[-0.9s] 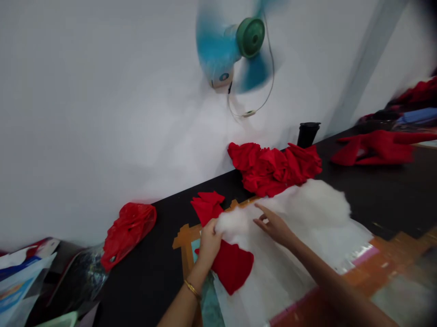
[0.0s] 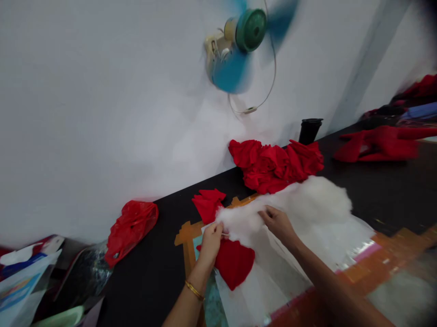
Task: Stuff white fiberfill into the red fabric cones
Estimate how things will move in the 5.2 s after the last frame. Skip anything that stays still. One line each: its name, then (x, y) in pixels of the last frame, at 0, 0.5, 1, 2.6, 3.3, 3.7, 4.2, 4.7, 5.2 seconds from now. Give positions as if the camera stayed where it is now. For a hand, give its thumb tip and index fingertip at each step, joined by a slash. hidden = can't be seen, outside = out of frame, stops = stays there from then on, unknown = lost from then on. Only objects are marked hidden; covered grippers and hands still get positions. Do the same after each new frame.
white fiberfill wad: (239, 220) (251, 225) (250, 228) (244, 229) (248, 231) (248, 238) (253, 229) (244, 225) (249, 229)
left hand: (224, 223)/(225, 231) (242, 225)/(242, 232) (241, 220)/(241, 220) (238, 212)/(239, 215) (237, 213)/(234, 224) (241, 214)/(238, 224) (255, 234)/(251, 229) (233, 222)/(234, 226) (240, 226)/(242, 221)
right hand: (260, 211)/(264, 220) (252, 221)/(247, 222) (249, 225)/(248, 228) (250, 221)/(246, 219) (255, 219)/(252, 219) (248, 223)/(244, 213) (256, 216)/(253, 214) (259, 221)/(255, 219) (257, 221)/(255, 217)

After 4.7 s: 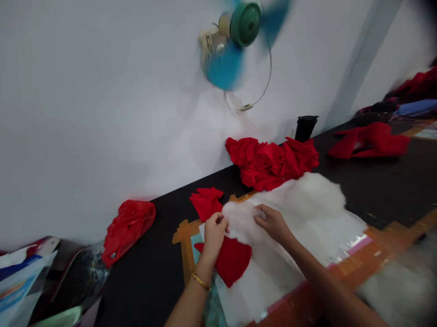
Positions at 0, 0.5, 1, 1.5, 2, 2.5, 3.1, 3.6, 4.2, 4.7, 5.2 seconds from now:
red fabric cone: (229, 262) (229, 262) (229, 262) (229, 262) (229, 262) (229, 262) (229, 262) (229, 262) (222, 262) (214, 249) (200, 258)
white fiberfill wad: (240, 222) (245, 226) (243, 223) (244, 222) (244, 218) (248, 221) (231, 221) (226, 224) (242, 240) (234, 266) hidden
left hand: (230, 219)/(231, 223) (236, 223)/(238, 218) (238, 218)/(235, 213) (240, 220)/(237, 217) (233, 219)/(229, 201) (239, 223)/(243, 227) (209, 222)/(210, 217) (219, 233)/(222, 231) (213, 255)/(216, 254) (225, 264)/(231, 255) (199, 245)/(189, 235)
right hand: (255, 218)/(252, 215) (253, 218)/(252, 214) (247, 223)/(244, 213) (251, 214)/(249, 213) (261, 225)/(255, 204) (262, 218)/(253, 216) (249, 220)/(244, 200) (238, 223)/(231, 221) (238, 238)/(231, 232) (222, 249)/(215, 249) (209, 256)/(205, 245)

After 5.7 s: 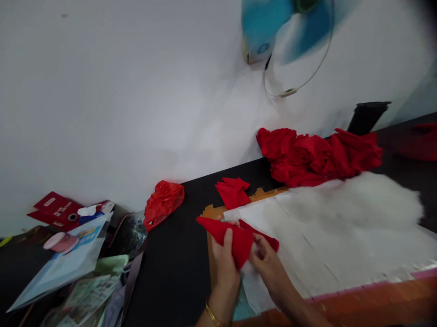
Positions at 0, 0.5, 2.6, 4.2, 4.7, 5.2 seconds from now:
red fabric cone: (231, 236) (240, 236) (228, 237) (241, 254) (237, 246) (229, 242)
left hand: (229, 229)/(219, 220) (252, 241)/(233, 221) (221, 227)/(221, 223) (243, 239)/(234, 229) (237, 236)/(235, 228) (224, 229)/(226, 222)
right hand: (244, 248)/(245, 232) (245, 252)/(238, 239) (245, 265)/(234, 245) (239, 268)/(231, 245) unknown

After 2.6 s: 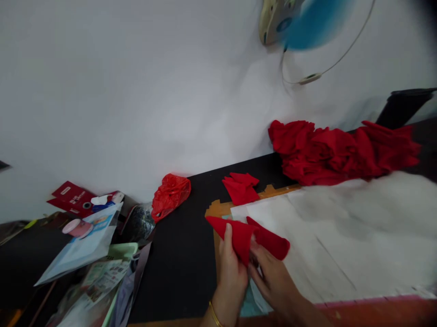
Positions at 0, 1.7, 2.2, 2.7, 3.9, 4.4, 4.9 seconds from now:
red fabric cone: (236, 234) (250, 253) (246, 244) (237, 239) (251, 255) (239, 243) (233, 242)
left hand: (229, 224)/(229, 220) (253, 238)/(242, 226) (246, 235)/(243, 226) (231, 226)/(233, 219) (246, 239)/(252, 232) (228, 226)/(237, 222) (220, 227)/(227, 227)

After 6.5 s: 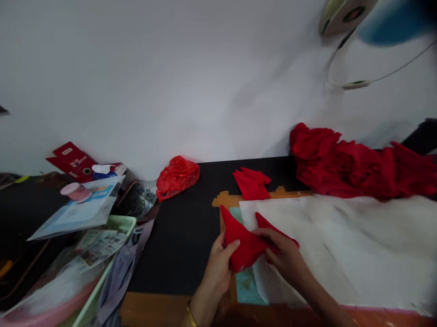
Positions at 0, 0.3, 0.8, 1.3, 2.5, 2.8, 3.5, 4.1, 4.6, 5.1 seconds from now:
red fabric cone: (241, 242) (239, 239) (239, 235) (242, 238) (235, 245) (233, 246) (252, 251) (256, 241) (244, 240) (239, 228)
white fiberfill wad: hidden hidden hidden hidden (244, 271) (246, 257) (254, 257) (262, 258) (249, 251) (246, 234)
left hand: (240, 239)/(236, 228) (237, 233)/(235, 226) (239, 234)/(237, 226) (243, 240)/(240, 230) (234, 231)/(233, 234) (228, 227)/(226, 228) (251, 251)/(250, 237) (234, 230)/(243, 238) (250, 234)/(245, 231) (238, 225)/(241, 224)
right hand: (269, 248)/(256, 233) (253, 229)/(247, 229) (248, 238)/(242, 229) (258, 248)/(246, 227) (251, 260)/(239, 246) (251, 254)/(245, 232) (264, 236)/(251, 226) (248, 226)/(250, 233) unknown

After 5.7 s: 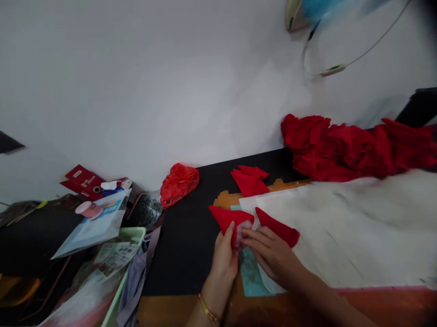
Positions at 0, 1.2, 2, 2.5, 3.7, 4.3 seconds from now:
red fabric cone: (231, 223) (231, 231) hidden hidden outside outside
small white fiberfill tuft: hidden hidden hidden hidden (302, 216) (299, 224)
left hand: (234, 222)/(234, 219) (228, 239)/(230, 233) unknown

